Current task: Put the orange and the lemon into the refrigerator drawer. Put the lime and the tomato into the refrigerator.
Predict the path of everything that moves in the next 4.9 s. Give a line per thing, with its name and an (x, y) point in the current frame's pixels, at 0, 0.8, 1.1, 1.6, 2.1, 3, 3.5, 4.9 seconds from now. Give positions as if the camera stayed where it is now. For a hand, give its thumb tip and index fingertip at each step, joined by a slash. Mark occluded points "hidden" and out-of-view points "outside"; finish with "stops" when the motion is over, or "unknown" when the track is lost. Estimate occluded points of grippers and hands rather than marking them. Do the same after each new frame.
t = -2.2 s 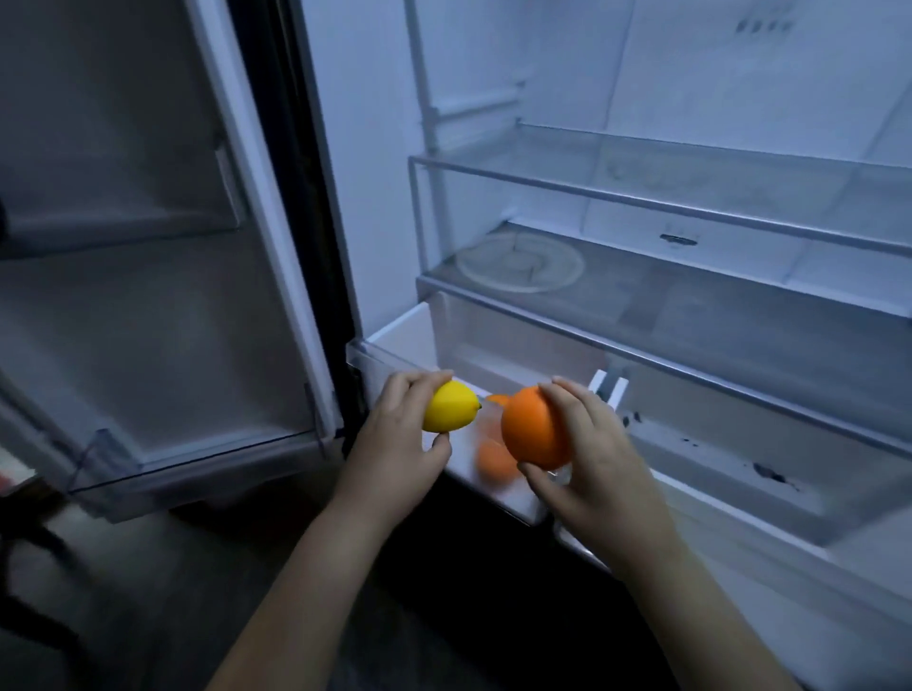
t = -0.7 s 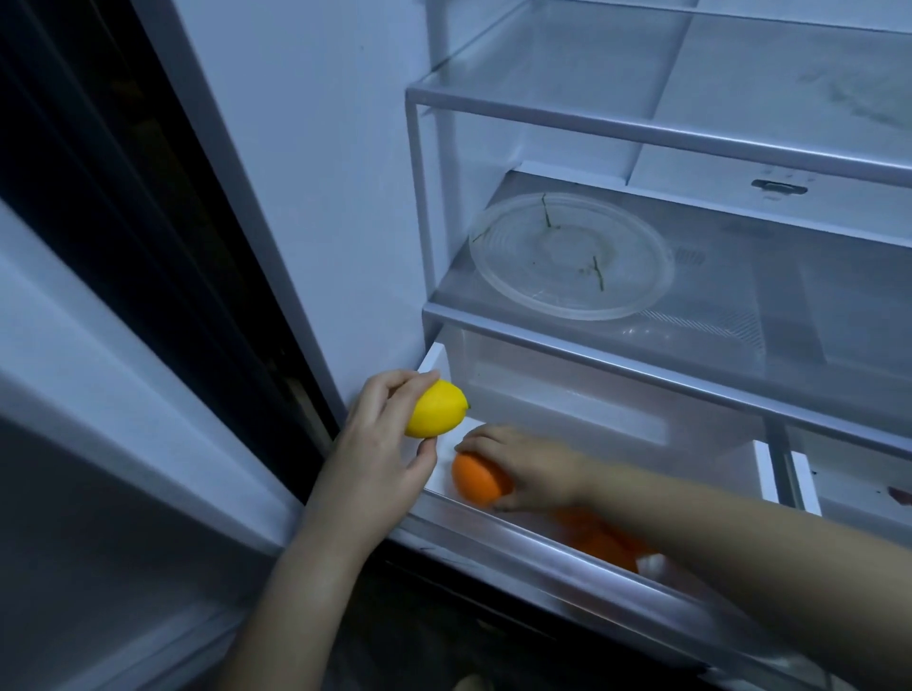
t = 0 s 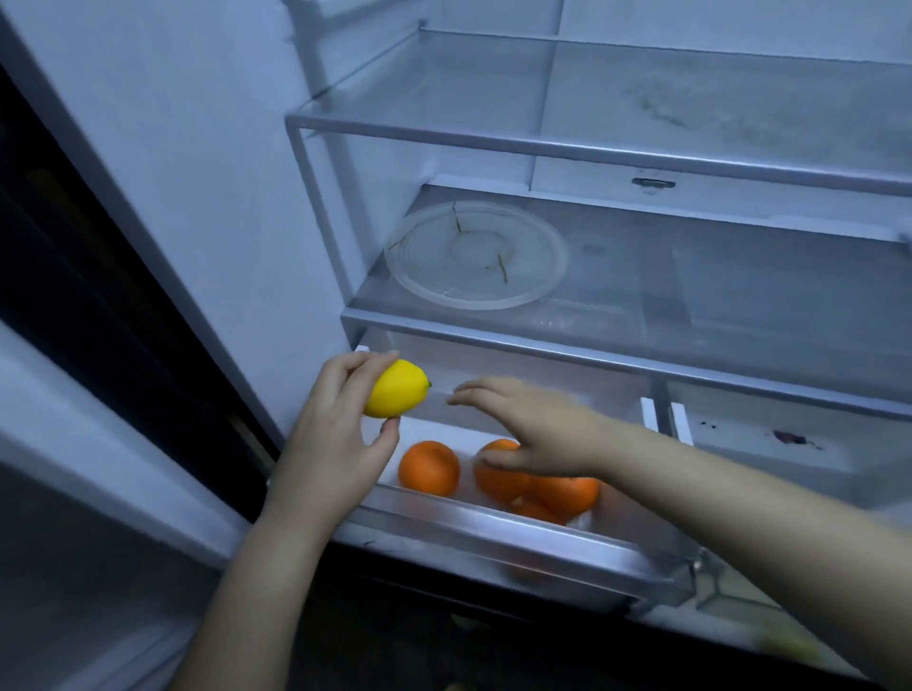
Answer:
yellow lemon: (395, 388) (797, 468) (879, 494) (907, 522) (835, 552) outside hidden hidden
clear plastic fridge drawer: (805, 534) (805, 534) (789, 565) (784, 561) (812, 565) outside outside hidden
left hand: (390, 423)/(396, 353) (736, 487)/(765, 418) (818, 513)/(846, 447) (863, 530)/(900, 485) (810, 558)/(822, 527) (906, 520)/(903, 452) outside/(793, 534) unknown
right hand: (474, 453)/(449, 395) (888, 600)/(891, 547) outside outside outside outside outside unknown

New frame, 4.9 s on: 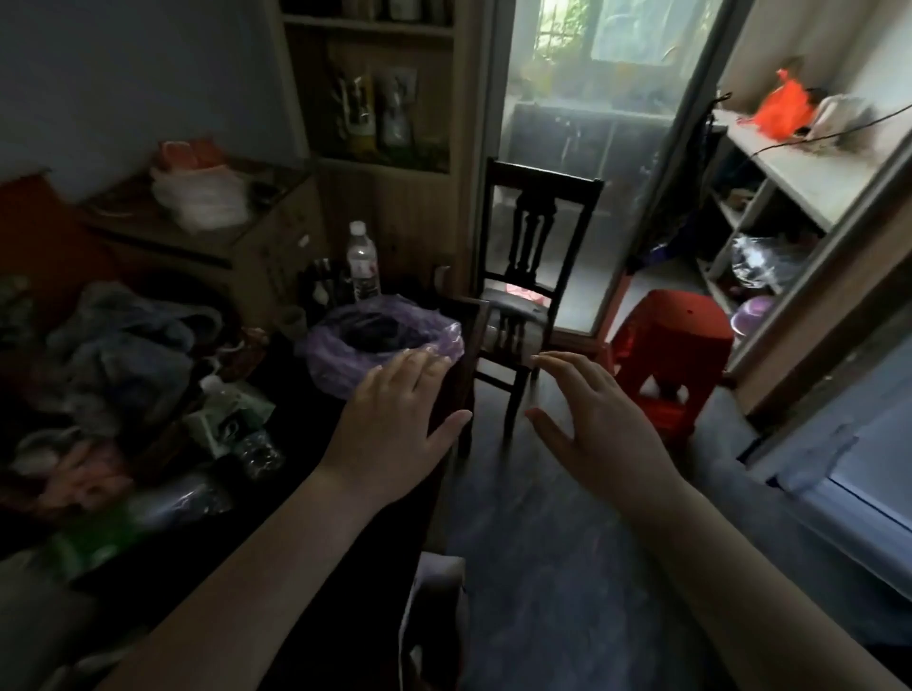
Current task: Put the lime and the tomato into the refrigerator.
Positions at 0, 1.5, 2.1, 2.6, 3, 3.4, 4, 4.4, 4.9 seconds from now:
dark green lime: hidden hidden hidden (360, 317) (377, 295) (436, 304) outside hidden hidden
dark green lime: hidden hidden hidden (400, 316) (428, 298) (500, 301) outside hidden hidden
left hand: (463, 410)/(439, 366) (366, 330)/(356, 319) (371, 340)/(355, 328) (370, 319)/(355, 304) (389, 301)/(378, 275) (447, 322)/(444, 275) outside unknown
right hand: (527, 411)/(532, 357) (392, 339)/(383, 325) (389, 351)/(379, 334) (399, 325)/(391, 306) (431, 315)/(428, 284) (500, 332)/(502, 281) outside unknown

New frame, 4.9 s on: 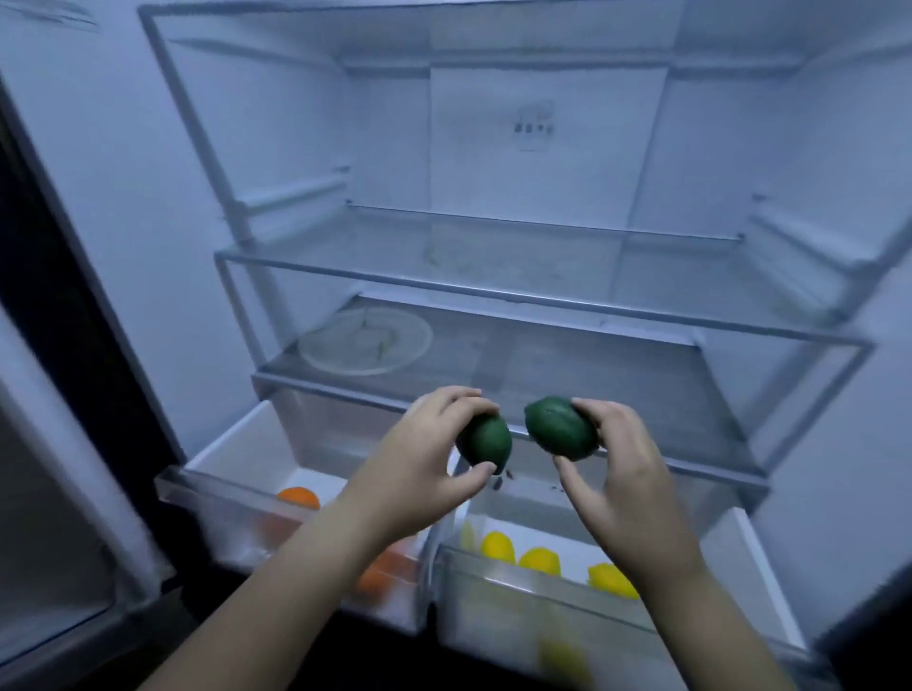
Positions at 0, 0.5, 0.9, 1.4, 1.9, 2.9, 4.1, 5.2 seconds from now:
dark green lime: (484, 440) (588, 399) (610, 390) (616, 385) (619, 382) (619, 382) hidden hidden
dark green lime: (561, 426) (667, 407) (672, 393) (675, 395) (682, 389) hidden hidden hidden
left hand: (489, 467)/(495, 411) (593, 412)/(607, 375) (616, 399)/(625, 366) (622, 392)/(627, 362) (618, 389)/(617, 345) (183, 618)/(167, 527) unknown
right hand: (559, 458)/(569, 407) (658, 423)/(676, 396) (662, 408)/(686, 381) (664, 408)/(687, 388) (666, 399)/(698, 374) (280, 538)/(302, 465) unknown

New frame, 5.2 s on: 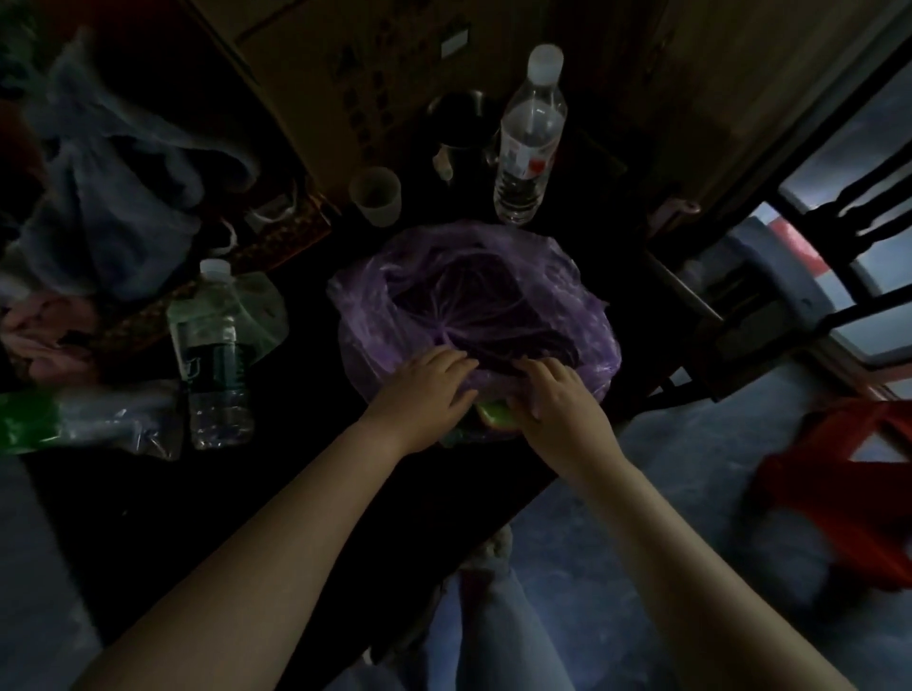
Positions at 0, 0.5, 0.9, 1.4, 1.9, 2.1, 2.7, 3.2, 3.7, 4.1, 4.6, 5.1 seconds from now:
dark green lime: hidden hidden (444, 420) (444, 420) (462, 421) (465, 420) (441, 441) outside hidden hidden hidden hidden
red-green tomato: (497, 413) (497, 413) (497, 413) (497, 413) (503, 409) (502, 408) (502, 446) outside hidden hidden hidden hidden
purple plastic bag: (473, 321) (473, 335) (470, 361) (469, 357) (469, 357) (469, 357) (469, 357) (469, 357) (469, 357) hidden hidden hidden
left hand: (476, 388)/(473, 358) (432, 441)/(443, 425) (442, 493)/(444, 462) (444, 480)/(448, 443) (467, 448)/(459, 389) (465, 445)/(461, 388) (450, 471)/(441, 396) outside unknown
right hand: (510, 399)/(518, 360) (514, 430)/(513, 416) (506, 491)/(508, 472) (510, 478)/(509, 452) (490, 438)/(502, 383) (491, 435)/(497, 383) (485, 469)/(499, 411) outside unknown

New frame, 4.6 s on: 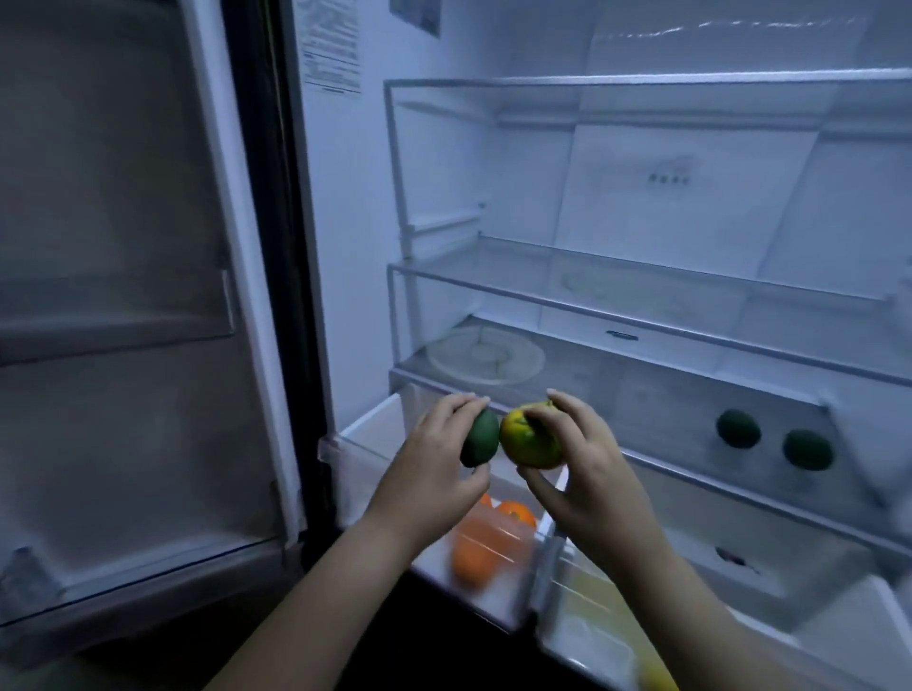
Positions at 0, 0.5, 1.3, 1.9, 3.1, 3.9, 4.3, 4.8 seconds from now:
dark green lime: (479, 436) (615, 409) (683, 402) (686, 414) stops
red-green tomato: (534, 435) (674, 421) (828, 338) (813, 309) stops
clear plastic fridge drawer: (449, 506) (449, 506) (449, 506) (449, 506) (449, 506) (449, 506) (427, 490) (422, 484)
clear plastic fridge drawer: (727, 613) (727, 613) (727, 613) (727, 613) (727, 613) (727, 613) (749, 651) (746, 648)
left hand: (483, 461)/(488, 398) (613, 432)/(632, 379) (686, 414)/(701, 371) (691, 424)/(696, 395) (641, 432)/(634, 382) (519, 569)/(542, 535) (502, 557)/(518, 524) (511, 551)/(522, 527)
right hand: (520, 468)/(525, 415) (651, 446)/(665, 398) (791, 355)/(833, 309) (791, 314)/(831, 278) (732, 377)/(751, 346) (598, 589)/(602, 556) (587, 603)/(596, 560) (586, 597)/(593, 560)

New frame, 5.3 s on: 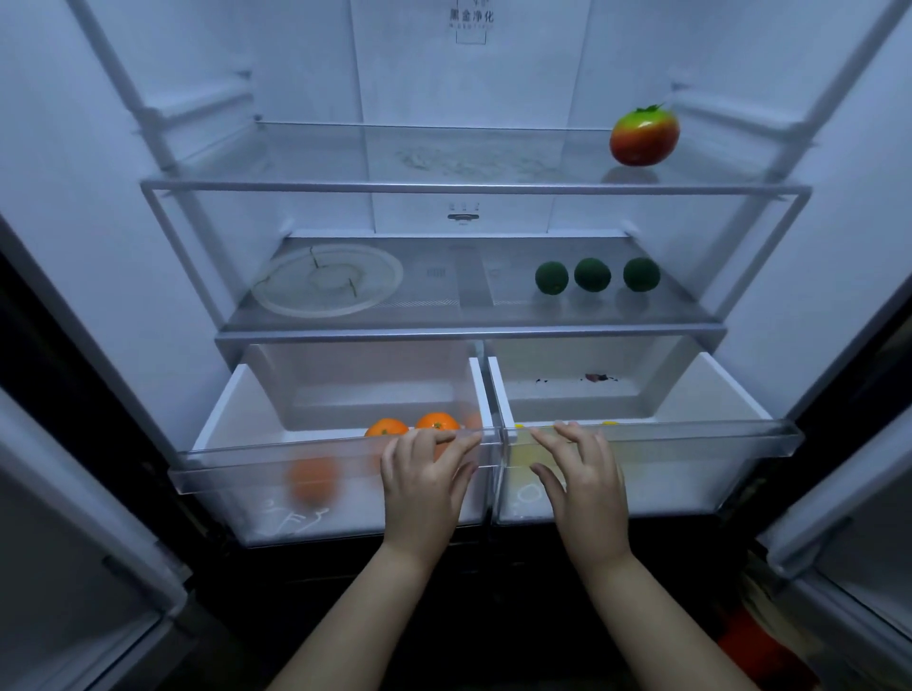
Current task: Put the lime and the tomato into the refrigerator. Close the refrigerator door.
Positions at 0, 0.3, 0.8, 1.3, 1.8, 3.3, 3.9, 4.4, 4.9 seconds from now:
clear plastic fridge drawer: (349, 456) (351, 452) (346, 429) (350, 410) (353, 397) (372, 385) stops
clear plastic fridge drawer: (634, 439) (633, 428) (630, 430) (616, 403) (605, 387) (600, 369) (600, 369) hidden hidden
refrigerator door with clear shelves: (64, 556) (64, 556) (64, 556) (64, 556) (64, 556) (64, 556) (64, 556) outside outside
left hand: (471, 459)/(474, 432) (472, 457)/(475, 434) (458, 425)/(462, 400) (458, 394)/(461, 374) (452, 371)/(455, 349) (398, 432)/(365, 390) outside outside outside
right hand: (538, 465)/(536, 433) (534, 449)/(534, 417) (532, 446)/(532, 414) (520, 405)/(518, 375) (511, 382)/(513, 349) (458, 435)/(454, 379) outside/(142, 664) outside outside

